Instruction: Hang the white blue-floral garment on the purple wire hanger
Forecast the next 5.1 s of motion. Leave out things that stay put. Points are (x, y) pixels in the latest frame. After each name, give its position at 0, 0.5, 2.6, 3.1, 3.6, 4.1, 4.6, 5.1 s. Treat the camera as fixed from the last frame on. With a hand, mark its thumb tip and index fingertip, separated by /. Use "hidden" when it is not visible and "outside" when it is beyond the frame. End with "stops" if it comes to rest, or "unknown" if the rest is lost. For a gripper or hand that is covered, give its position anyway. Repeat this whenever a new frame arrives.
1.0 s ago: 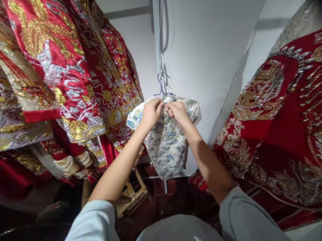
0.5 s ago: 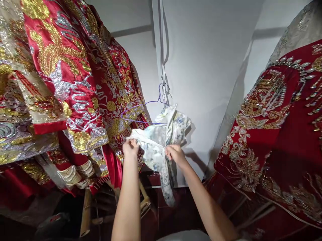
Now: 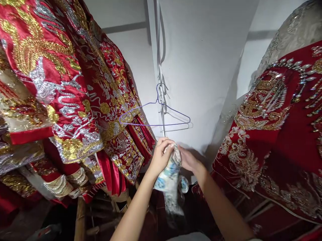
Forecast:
white blue-floral garment: (171, 177) (183, 162) (169, 143) (126, 182) (159, 155) (158, 149) (156, 149) (170, 141)
purple wire hanger: (158, 113) (158, 113) (154, 99) (135, 135) (163, 101) (161, 112) stops
left hand: (174, 145)/(175, 143) (160, 162)/(162, 168) (138, 106)/(140, 111) (157, 104)/(165, 119) (136, 137)/(142, 135) (156, 165)/(151, 158) (157, 167)/(151, 161) (171, 160)/(172, 159)
right hand: (175, 145)/(166, 153) (205, 115)/(203, 110) (186, 99)/(185, 103) (163, 149)/(168, 117) (181, 120)/(188, 103) (173, 148)/(173, 151) (173, 152)/(176, 161) (169, 153)/(168, 160)

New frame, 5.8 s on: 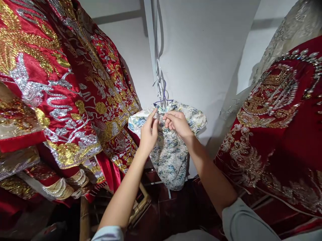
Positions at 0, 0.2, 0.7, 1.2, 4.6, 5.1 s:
white blue-floral garment: (169, 142) (166, 143) (169, 142) (183, 170) (124, 164) (157, 153)
left hand: (159, 122)/(161, 114) (161, 110)/(165, 111) unknown
right hand: (165, 113)/(164, 119) (165, 116)/(164, 121) (176, 145)/(177, 152) (177, 146)/(172, 148) (173, 192)/(157, 154) (180, 161)/(169, 160)

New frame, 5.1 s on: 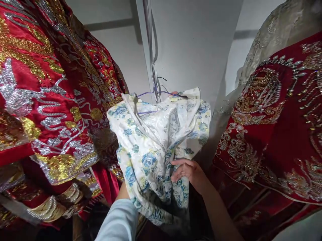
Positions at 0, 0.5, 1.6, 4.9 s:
white blue-floral garment: (158, 157) (155, 156) (157, 148) (178, 179)
right hand: (183, 163)/(172, 163) (170, 159)/(174, 164) (166, 159)/(166, 163) (173, 143)/(166, 154)

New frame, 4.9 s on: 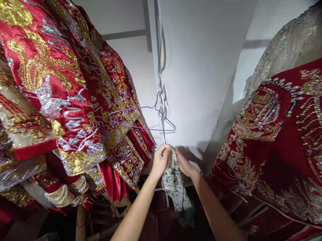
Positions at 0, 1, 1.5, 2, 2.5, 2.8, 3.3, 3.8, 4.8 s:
white blue-floral garment: (175, 184) (160, 165) (167, 155) (174, 153) (172, 157) (165, 156) (138, 180) (161, 159) (162, 154)
purple wire hanger: (151, 118) (151, 118) (165, 118) (162, 112) (162, 110) (140, 119) (150, 118) (162, 116) (168, 115)
left hand: (171, 147)/(171, 152) (131, 151)/(134, 151) (138, 129)/(142, 127) (138, 121)/(138, 125) (137, 120)/(137, 123) (140, 125)/(141, 126) unknown
right hand: (173, 149)/(166, 158) (178, 132)/(181, 135) (187, 129)/(189, 117) unknown

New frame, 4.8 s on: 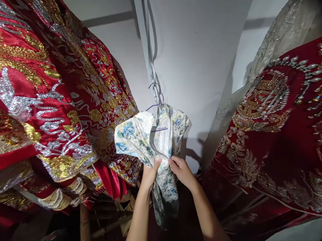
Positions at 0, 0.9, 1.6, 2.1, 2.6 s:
white blue-floral garment: (158, 151) (164, 142) (161, 149) (160, 142) (173, 152)
left hand: (161, 158)/(155, 151) (170, 162)/(167, 167) (158, 116)/(159, 117) (119, 115)/(123, 122) (145, 144)/(147, 148)
right hand: (169, 160)/(175, 168) (165, 125)/(166, 130) (160, 116)/(160, 121) (165, 152)/(168, 158) unknown

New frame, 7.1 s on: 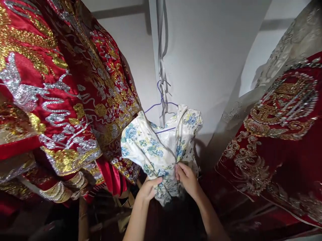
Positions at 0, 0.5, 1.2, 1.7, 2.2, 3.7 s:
white blue-floral garment: (164, 153) (161, 145) (164, 146) (163, 147) (169, 142) (164, 154)
right hand: (175, 165)/(178, 175) (172, 173)/(173, 182) (167, 109)/(166, 117) (167, 119)/(167, 127) (170, 151)/(171, 158) (181, 126)/(181, 128)

